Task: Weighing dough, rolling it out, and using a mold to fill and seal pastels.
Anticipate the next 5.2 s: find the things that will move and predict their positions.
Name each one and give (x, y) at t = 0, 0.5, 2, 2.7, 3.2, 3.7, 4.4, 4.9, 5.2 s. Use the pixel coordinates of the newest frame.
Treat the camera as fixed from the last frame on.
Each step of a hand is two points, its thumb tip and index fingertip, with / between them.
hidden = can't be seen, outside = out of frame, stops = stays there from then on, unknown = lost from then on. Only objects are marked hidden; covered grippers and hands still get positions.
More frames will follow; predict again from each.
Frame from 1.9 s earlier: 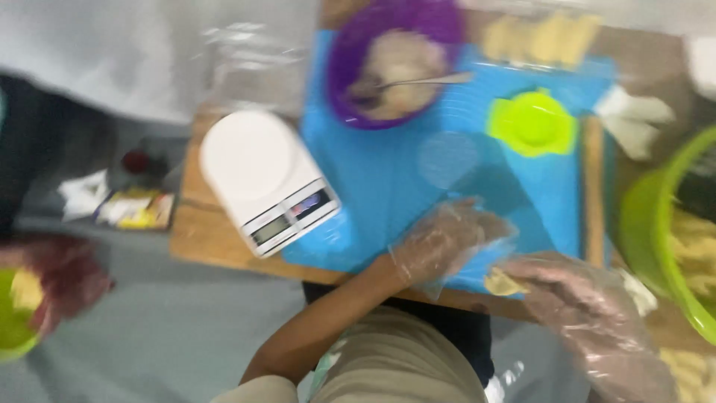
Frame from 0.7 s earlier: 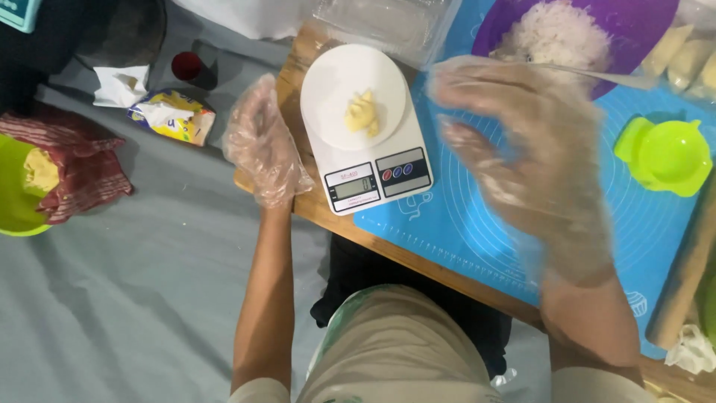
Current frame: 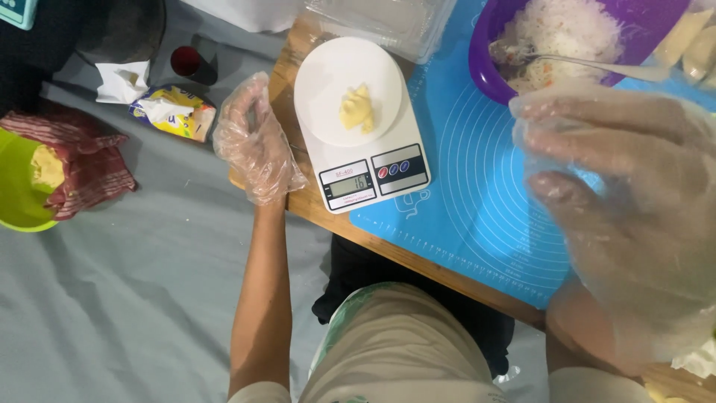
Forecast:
small yellow dough scrap: hidden hidden hidden outside outside (710, 366) (429, 188) hidden hidden
left hand: (262, 100)/(260, 83) (214, 112)/(203, 122) outside outside outside outside (278, 128)/(267, 122) (254, 96)/(255, 89) (248, 96)/(250, 78)
right hand: (537, 167)/(533, 134) (699, 317)/(677, 280) outside outside outside (705, 371)/outside (452, 184)/(440, 172) (376, 85)/(370, 75) (428, 74)/(421, 61)

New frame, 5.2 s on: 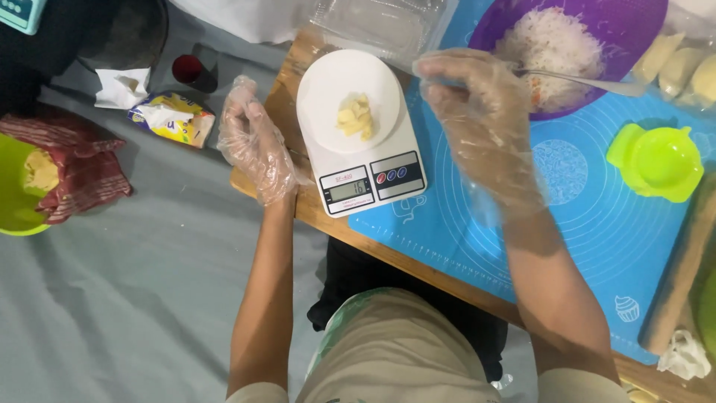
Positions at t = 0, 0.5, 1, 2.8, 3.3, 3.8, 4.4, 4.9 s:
left hand: (251, 105)/(253, 88) (250, 107)/(255, 91) (267, 97)/(268, 94) (365, 113)/(364, 101) (337, 99)/(320, 63) (269, 99)/(278, 101) (310, 115)/(308, 112) (286, 103)/(291, 103)
right hand: (425, 87)/(418, 75) (431, 94)/(423, 86) (392, 146)/(387, 133) outside unknown

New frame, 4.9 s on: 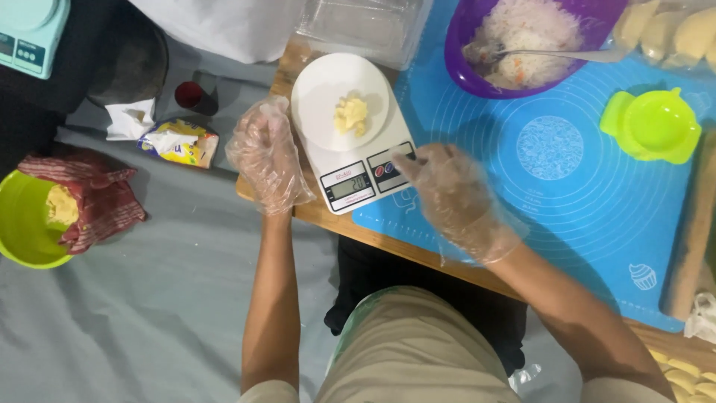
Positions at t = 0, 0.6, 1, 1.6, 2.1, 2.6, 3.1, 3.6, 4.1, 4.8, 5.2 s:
yellow dough portion: (351, 115) (351, 115) (351, 115) (351, 115) (351, 115) (425, 119) (516, 123) (605, 110) (619, 128) (612, 132) (611, 140)
left hand: (283, 107)/(287, 107) (259, 109)/(278, 115) (258, 101)/(275, 106) (263, 99)/(281, 113) (347, 128)/(336, 91) (326, 108)/(313, 98) (520, 138)/(533, 119) (592, 139)/(606, 91) (592, 140)/(611, 119) (578, 154)/(612, 129) (592, 152)/(601, 126)
right hand: (411, 159)/(395, 164) (423, 170)/(406, 153) (379, 173)/(360, 152) (392, 175)/(389, 163) (472, 150)/(464, 133) (488, 159)/(480, 147) (504, 141)/(518, 103) (621, 114)/(635, 89) (655, 119)/(643, 114) (632, 125)/(643, 108) (628, 128)/(641, 124)

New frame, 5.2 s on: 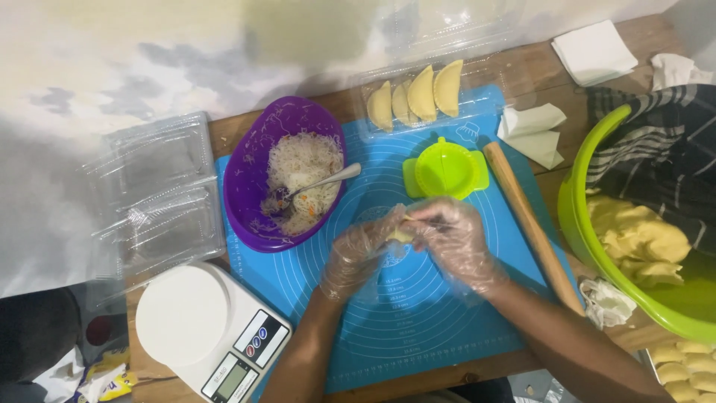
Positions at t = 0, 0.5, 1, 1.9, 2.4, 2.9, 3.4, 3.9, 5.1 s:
yellow dough portion: (401, 233) (392, 222) (392, 221) (397, 216) (405, 230) (393, 224) (403, 231) (398, 225) (401, 225)
left hand: (405, 235)/(398, 212) (385, 226)/(384, 209) (404, 231)/(400, 209) (404, 229)/(396, 214) (403, 237)/(397, 198) (404, 227)/(398, 206) (406, 239)/(402, 209) (375, 232)/(379, 231) (403, 236)/(402, 227)
right hand: (399, 224)/(407, 214) (382, 233)/(387, 206) (402, 222)/(394, 216) (397, 227)/(398, 208) (404, 218)/(407, 205) (401, 232)/(396, 216) (413, 227)/(404, 222) (400, 237)/(400, 215) (403, 234)/(403, 214)

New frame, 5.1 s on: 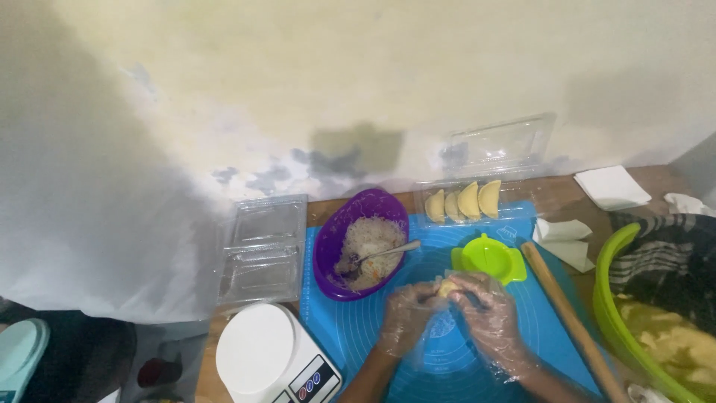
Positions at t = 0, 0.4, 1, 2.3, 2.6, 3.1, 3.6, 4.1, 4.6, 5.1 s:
left hand: (448, 300)/(448, 294) (444, 293)/(438, 289) (445, 293)/(441, 279) (443, 299)/(444, 280) (441, 297)/(437, 292) (438, 301)/(433, 281) (443, 303)/(430, 292) (448, 310)/(441, 288) (452, 312)/(439, 274) (448, 306)/(432, 275)

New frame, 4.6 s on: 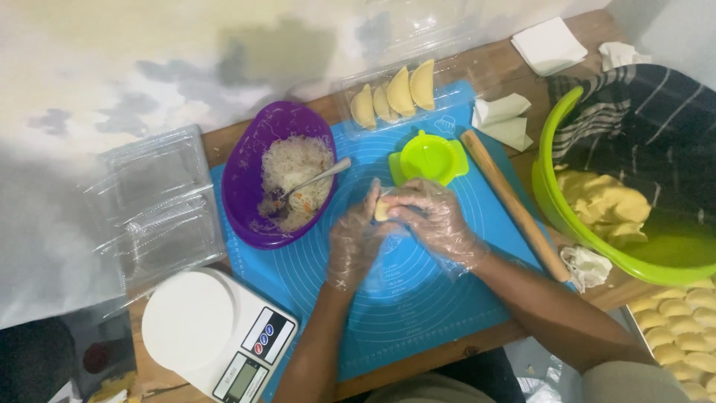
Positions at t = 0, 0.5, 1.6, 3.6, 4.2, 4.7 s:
left hand: (397, 224)/(378, 189) (393, 220)/(371, 191) (387, 219)/(379, 215) (376, 220)/(377, 209) (349, 226)/(368, 212) (364, 209)/(365, 195)

